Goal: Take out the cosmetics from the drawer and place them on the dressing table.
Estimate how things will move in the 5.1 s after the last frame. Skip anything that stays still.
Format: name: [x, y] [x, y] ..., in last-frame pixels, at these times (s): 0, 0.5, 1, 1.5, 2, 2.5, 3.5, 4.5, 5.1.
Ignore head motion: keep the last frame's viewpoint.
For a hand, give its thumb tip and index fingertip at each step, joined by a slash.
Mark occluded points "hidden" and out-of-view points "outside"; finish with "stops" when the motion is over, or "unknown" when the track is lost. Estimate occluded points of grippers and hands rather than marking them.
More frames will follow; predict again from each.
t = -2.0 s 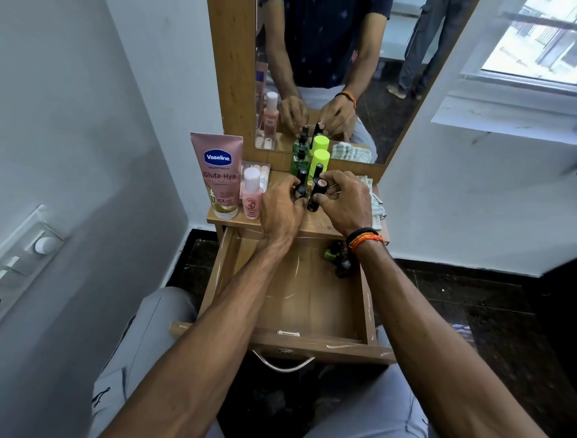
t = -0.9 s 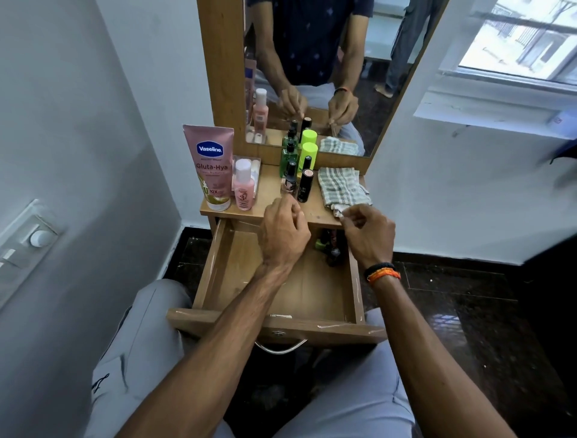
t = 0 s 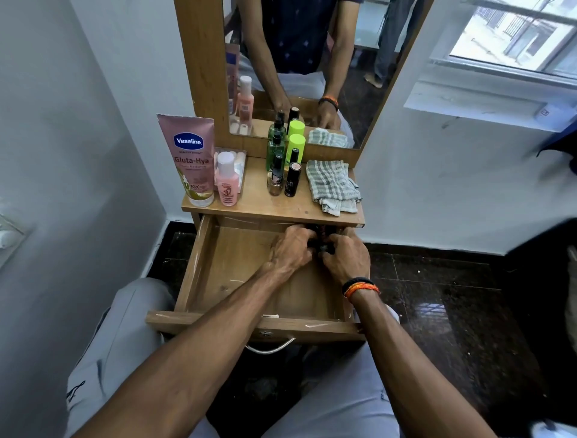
small peach nail polish with black cap: [313, 243] [298, 233] [281, 198] [277, 190] stops
small mauve nail polish with dark cap: [328, 247] [322, 246] [303, 200] [292, 192] stops
left hand: [315, 247]/[319, 237] [302, 237]/[302, 232] [285, 200]/[284, 188] [278, 190]/[277, 180] [277, 190]/[276, 175] [277, 195]/[272, 186] [295, 237]/[293, 236] [317, 241]/[312, 232] [313, 238]/[309, 237]
right hand: [324, 249]/[328, 241] [317, 245]/[325, 233] [299, 199]/[307, 188] [290, 190]/[297, 177] [290, 192]/[297, 178] [297, 194]/[306, 182] [334, 245]/[332, 238] [331, 241]/[334, 232] [328, 244]/[334, 236]

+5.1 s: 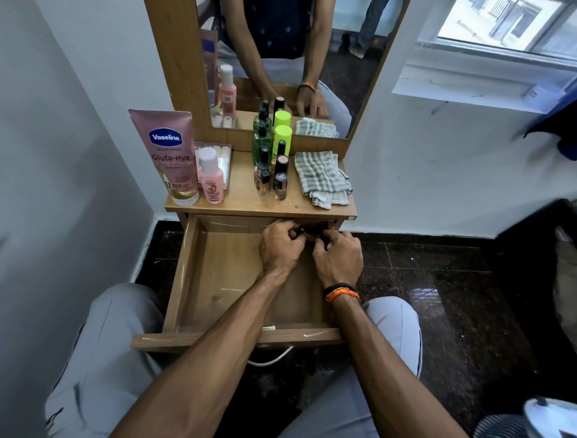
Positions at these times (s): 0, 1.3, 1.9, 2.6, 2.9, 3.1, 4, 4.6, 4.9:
green checked cloth: [322, 178] [322, 178] [322, 178] [322, 178] [322, 178] [322, 178] [322, 178] [315, 171] [314, 168]
green nail polish with black cap: [298, 233] [263, 244] [262, 240] [262, 193] stops
pink and red lip balm tube: hidden hidden [291, 236] [289, 193] stops
left hand: [305, 233]/[301, 232] [273, 248]/[264, 235] [267, 239]/[262, 230] [269, 190]/[259, 178] [268, 185]/[258, 173] [270, 185]/[261, 176] [268, 191]/[253, 175] [266, 226]/[261, 218] [261, 230]/[255, 221]
right hand: [320, 238]/[326, 230] [300, 260]/[298, 254] [288, 242]/[292, 235] [284, 198]/[292, 188] [283, 196]/[291, 187] [282, 196]/[291, 188] [279, 200]/[299, 189] [308, 189]/[319, 178] [317, 182]/[322, 178]

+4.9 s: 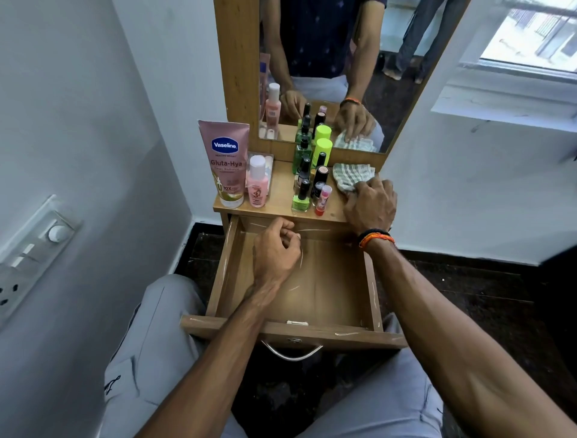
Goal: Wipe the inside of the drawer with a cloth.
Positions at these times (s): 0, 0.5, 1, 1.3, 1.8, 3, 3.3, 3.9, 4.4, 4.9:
green checked cloth: [353, 179] [379, 218] [315, 249] [306, 251] [308, 266] [307, 265] [248, 264] [276, 303] [314, 281] [313, 257]
left hand: [298, 234]/[293, 225] [261, 253]/[256, 242] [245, 274]/[235, 243] [244, 275]/[234, 247] [233, 271]/[231, 244] [218, 272]/[219, 243] [216, 273]/[220, 244] [216, 273]/[224, 248] stops
right hand: [353, 193]/[358, 189] [394, 209]/[398, 209] [307, 269]/[314, 266] [295, 260]/[312, 238] [307, 267]/[312, 241] [318, 279]/[302, 265] [256, 276]/[247, 264] [298, 308]/[276, 308] [316, 275]/[312, 259] [321, 249]/[331, 253]

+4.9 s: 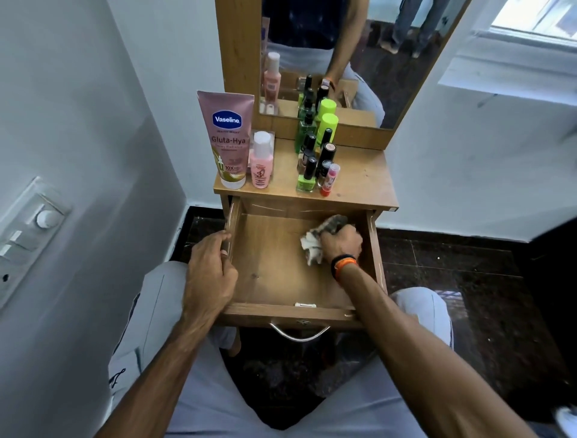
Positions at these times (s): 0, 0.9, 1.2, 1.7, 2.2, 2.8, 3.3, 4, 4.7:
green checked cloth: [319, 238] [256, 210] [330, 215] [248, 219] [249, 260] [236, 276] [232, 231] [225, 229] [227, 222]
left hand: [223, 258]/[228, 233] [218, 257]/[221, 234] [218, 257]/[221, 233] [217, 258]/[220, 233] [216, 257]/[218, 234] [200, 235]/[214, 231] [177, 230]/[203, 229] [162, 217]/[184, 215] [152, 224]/[180, 221]
right hand: [327, 230]/[336, 234] [270, 207]/[266, 199] [337, 216]/[346, 213] [256, 213]/[248, 205] [252, 253]/[245, 243] [240, 289]/[226, 279] [229, 232]/[232, 214] [223, 221]/[225, 200] [217, 229]/[226, 204]

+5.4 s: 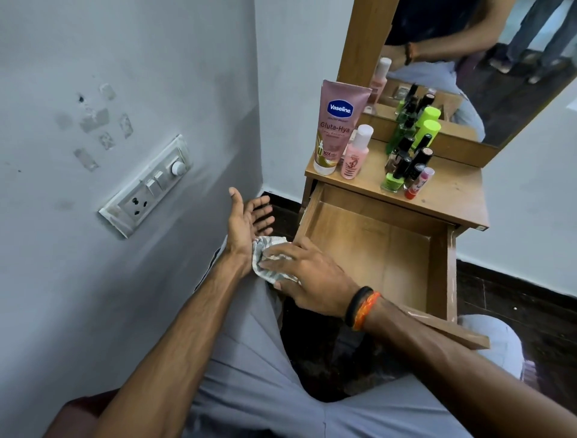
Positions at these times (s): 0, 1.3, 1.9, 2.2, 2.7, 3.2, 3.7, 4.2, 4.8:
green checked cloth: [269, 258] [418, 306] [500, 332] [472, 294] [461, 237] [465, 287] [469, 251] [468, 277] [478, 263]
left hand: [232, 191]/[271, 199] [354, 216]/[354, 234] [356, 226]/[348, 230] [365, 235]/[349, 233] [367, 241]/[350, 238] [368, 244]/[351, 244] [368, 245]/[348, 243] [367, 239]/[349, 240] [369, 242]/[350, 246]
right hand: [277, 280]/[260, 263] [423, 341]/[402, 292] [489, 338]/[484, 308] [455, 313]/[451, 293] [448, 250]/[447, 236] [442, 300]/[440, 286] [451, 258]/[451, 238] [445, 290]/[446, 270] [464, 257]/[460, 243]

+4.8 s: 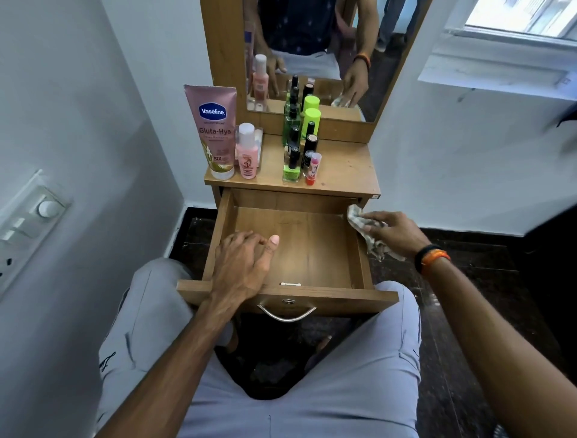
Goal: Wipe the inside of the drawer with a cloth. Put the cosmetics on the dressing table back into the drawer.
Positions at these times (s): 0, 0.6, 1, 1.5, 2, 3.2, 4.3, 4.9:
green checked cloth: [367, 230] [368, 216] [377, 156] [339, 148] [351, 146] stops
green nail polish with black cap: [291, 167] [291, 167] [291, 167] [291, 167] [291, 167] [294, 160] [320, 219] [319, 216]
pink and red lip balm tube: [313, 169] [313, 169] [313, 169] [313, 169] [313, 169] [319, 169] [338, 218] [339, 215]
left hand: [274, 236]/[265, 243] [274, 242]/[261, 244] [271, 242]/[262, 246] [272, 242]/[266, 248] [277, 233]/[272, 224] [299, 156]/[293, 147] [326, 216]/[321, 208] [324, 219]/[324, 209]
right hand: [365, 225]/[361, 214] [386, 197]/[359, 200] [386, 157]/[385, 145] [325, 170]/[331, 151] [338, 158]/[340, 148] [318, 160]/[325, 151] [338, 209]/[343, 200] [341, 210]/[346, 200]

